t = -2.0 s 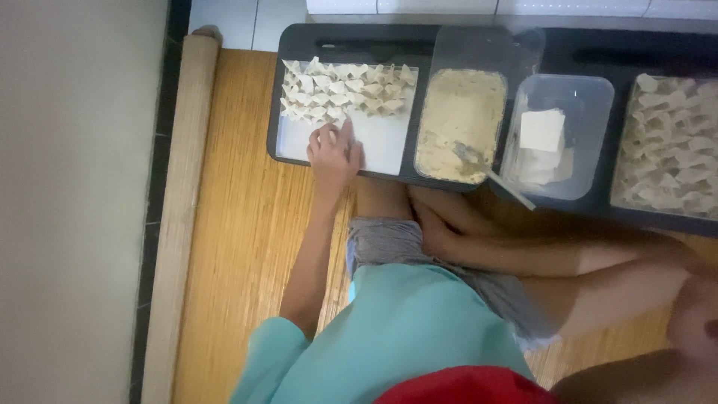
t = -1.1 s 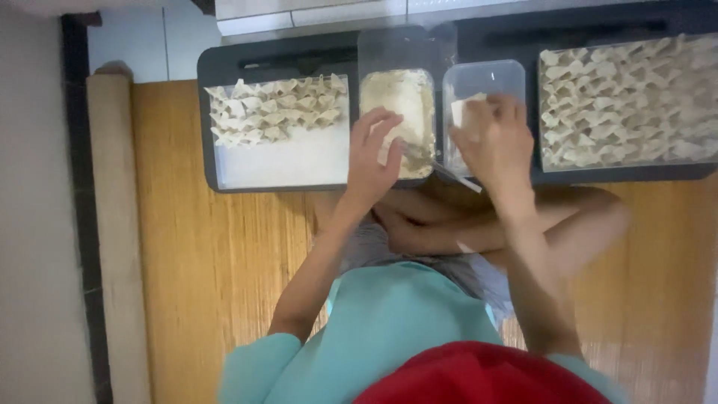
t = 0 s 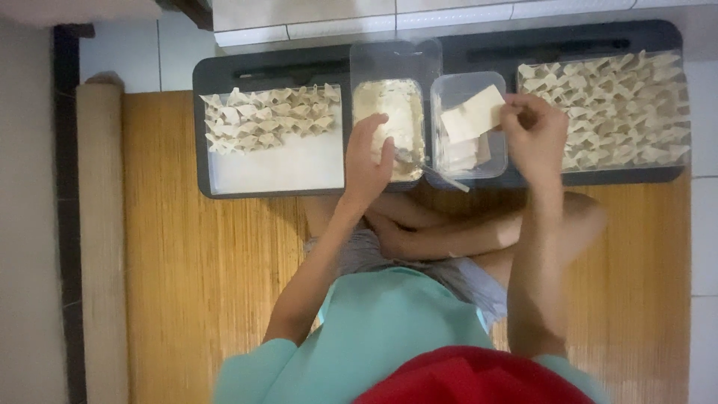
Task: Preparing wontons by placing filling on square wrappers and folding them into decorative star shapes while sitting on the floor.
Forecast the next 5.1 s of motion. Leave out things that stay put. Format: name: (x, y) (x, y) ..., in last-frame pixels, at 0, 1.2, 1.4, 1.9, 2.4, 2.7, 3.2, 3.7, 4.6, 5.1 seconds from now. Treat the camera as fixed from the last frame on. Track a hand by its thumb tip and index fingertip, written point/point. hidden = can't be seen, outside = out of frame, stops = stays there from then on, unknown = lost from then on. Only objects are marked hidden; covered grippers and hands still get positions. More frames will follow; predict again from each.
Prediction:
metal fork: (432, 171) (440, 181) (436, 177) (439, 168) (483, 163) (499, 166) (432, 161) (461, 149) (440, 183) (435, 183)
square wonton wrapper: (480, 110) (350, 200) (351, 200) (342, 198) (336, 200) (333, 199) (335, 197) (340, 196) (352, 179) (357, 179)
left hand: (387, 137)/(386, 117) (343, 201)/(337, 168) (339, 197)/(337, 166) (322, 190)/(327, 162) (311, 209)/(324, 165) (307, 209)/(325, 166) (313, 199)/(326, 162) (321, 201)/(329, 161) (329, 178)/(338, 142) (340, 177)/(343, 139)
right hand: (510, 109)/(505, 102) (442, 199)/(447, 183) (436, 186)/(435, 179) (441, 166)/(432, 167) (496, 171)/(486, 178) (511, 174)/(499, 174) (429, 154)/(425, 163) (475, 140)/(461, 151) (470, 193)/(456, 186) (476, 194)/(459, 201)

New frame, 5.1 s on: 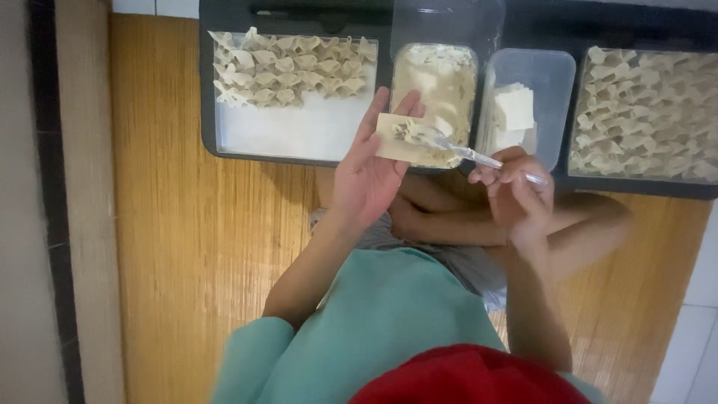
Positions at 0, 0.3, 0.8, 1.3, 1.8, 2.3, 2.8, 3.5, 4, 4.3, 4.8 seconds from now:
metal fork: (469, 154) (464, 161) (486, 155) (504, 135) (483, 139) (484, 137) (487, 134) (483, 127) (509, 122) (520, 121) (476, 150)
square wonton wrapper: (398, 138) (404, 141) (396, 139) (369, 134) (379, 138) (374, 144) (379, 147) (377, 147) (380, 144) (385, 142) (393, 135)
left hand: (379, 134)/(383, 89) (387, 136)/(389, 90) (378, 137)/(382, 94) (350, 133)/(355, 93) (353, 128)/(366, 97) (353, 135)/(363, 104) (359, 138)/(369, 107) (362, 141)/(368, 107) (364, 141)/(369, 106) (366, 141)/(375, 104) (369, 124)/(379, 92)
right hand: (525, 173)/(503, 179) (517, 173)/(498, 183) (538, 171)/(521, 178) (553, 158)/(540, 152) (501, 150)/(487, 147) (505, 142)/(494, 141) (512, 132)/(500, 132) (516, 118)/(503, 116) (552, 118)/(540, 116) (574, 125)/(569, 119) (526, 153)/(514, 153)

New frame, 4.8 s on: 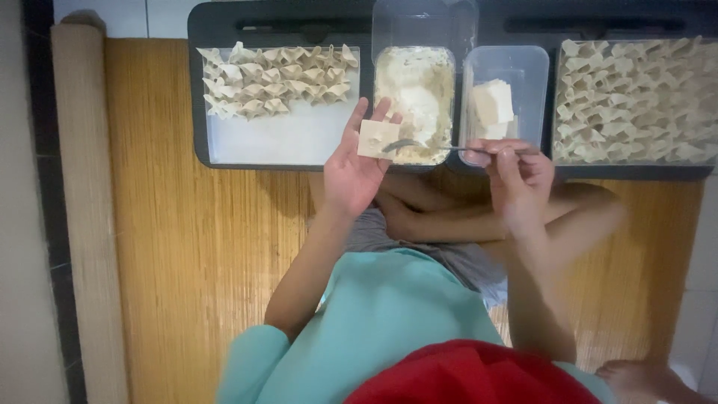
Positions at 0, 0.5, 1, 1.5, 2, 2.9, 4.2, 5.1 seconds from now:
metal fork: (458, 148) (449, 152) (449, 149) (457, 141) (455, 147) (475, 130) (475, 135) (480, 138)
left hand: (353, 130)/(362, 99) (363, 135)/(364, 99) (370, 140)/(371, 97) (374, 143)/(374, 100) (374, 141)/(370, 99) (354, 141)/(353, 103) (365, 141)/(362, 99) (366, 140)/(367, 99)
right hand: (505, 148)/(494, 149) (503, 153)/(488, 158) (501, 146)/(489, 145) (507, 143)/(498, 141) (506, 144)/(496, 143) (513, 127)/(505, 132) (525, 118)/(513, 114) (535, 126)/(524, 122)

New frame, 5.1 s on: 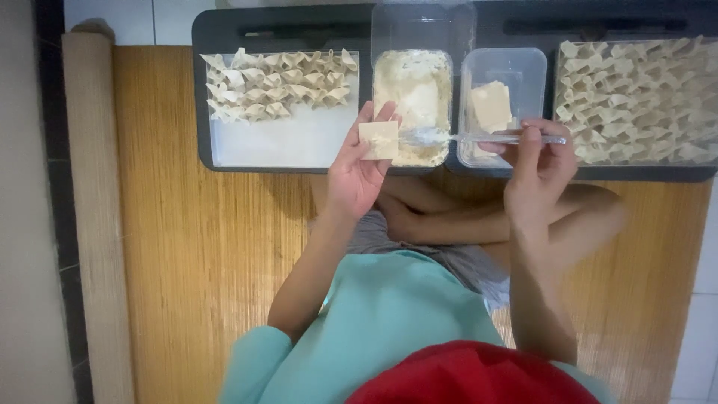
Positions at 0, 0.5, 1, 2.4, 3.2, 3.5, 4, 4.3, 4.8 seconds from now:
metal fork: (479, 138) (480, 137) (478, 142) (473, 125) (452, 127) (466, 118) (481, 126) (466, 132) (459, 150)
square wonton wrapper: (378, 140) (379, 140) (380, 142) (352, 144) (354, 146) (358, 145) (379, 144) (388, 142) (388, 141)
left hand: (368, 142)/(368, 102) (368, 142)/(369, 102) (371, 140)/(372, 100) (337, 140)/(343, 111) (339, 144)/(344, 114) (343, 144)/(346, 112) (360, 139)/(374, 109) (368, 134)/(381, 102) (371, 135)/(382, 101)
right hand: (534, 126)/(522, 122) (534, 128)/(523, 124) (532, 131)/(521, 127) (503, 120)/(494, 119) (484, 113)/(473, 112) (512, 110)/(501, 109) (538, 130)/(532, 123) (520, 141)/(510, 139) (490, 159)/(484, 153)

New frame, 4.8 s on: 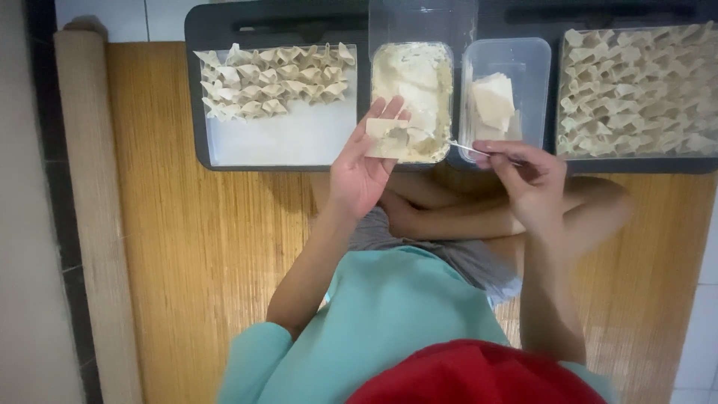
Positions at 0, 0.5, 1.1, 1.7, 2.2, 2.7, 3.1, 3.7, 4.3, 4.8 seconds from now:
metal fork: (460, 146) (452, 141) (443, 147) (489, 131) (449, 136) (435, 136) (461, 127) (449, 142) (440, 153) (457, 147)
square wonton wrapper: (387, 138) (388, 139) (390, 138) (368, 132) (345, 136) (349, 137) (353, 136) (382, 135) (381, 133) (390, 126)
left hand: (369, 133)/(380, 97) (373, 136)/(382, 100) (375, 136)/(385, 100) (354, 133)/(359, 99) (326, 132)/(333, 103) (328, 134)/(337, 105) (330, 133)/(341, 105) (358, 129)/(374, 98) (365, 135)/(373, 98) (376, 129)/(374, 90)
right hand: (492, 155)/(486, 149) (483, 159)/(473, 144) (478, 160)/(461, 150) (519, 147)/(501, 135) (472, 138)/(468, 139) (461, 128)/(457, 134) (495, 129)/(485, 133) (487, 153)/(474, 148) (474, 165)/(467, 160) (490, 165)/(484, 158)

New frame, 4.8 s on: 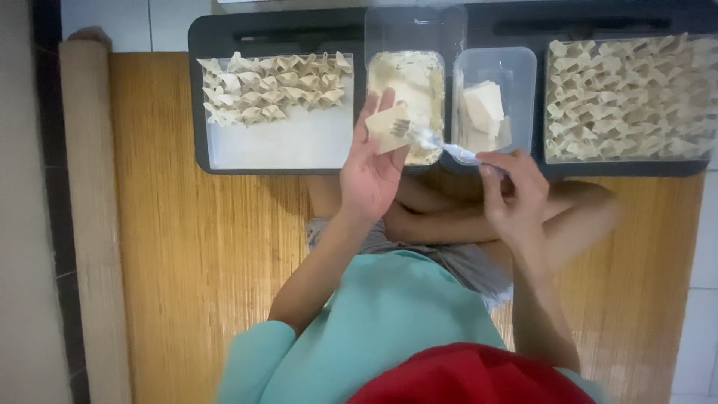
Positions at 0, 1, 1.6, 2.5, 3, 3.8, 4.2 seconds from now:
metal fork: (452, 149) (487, 147) (466, 137) (439, 145) (480, 128) (431, 153) (433, 154)
square wonton wrapper: (388, 129) (405, 113) (346, 131) (356, 135) (362, 130) (374, 124) (377, 126)
left hand: (374, 132)/(372, 95) (383, 133)/(381, 108) (331, 146)/(331, 126) (340, 148)/(342, 126) (347, 147)/(349, 121) (369, 146)/(353, 108) (359, 141)/(351, 124)
right hand: (484, 166)/(478, 159) (521, 169)/(517, 165) (483, 147)/(482, 147) (464, 145)/(457, 149) (510, 142)/(506, 139) (461, 166)/(452, 156) (462, 165)/(455, 157)

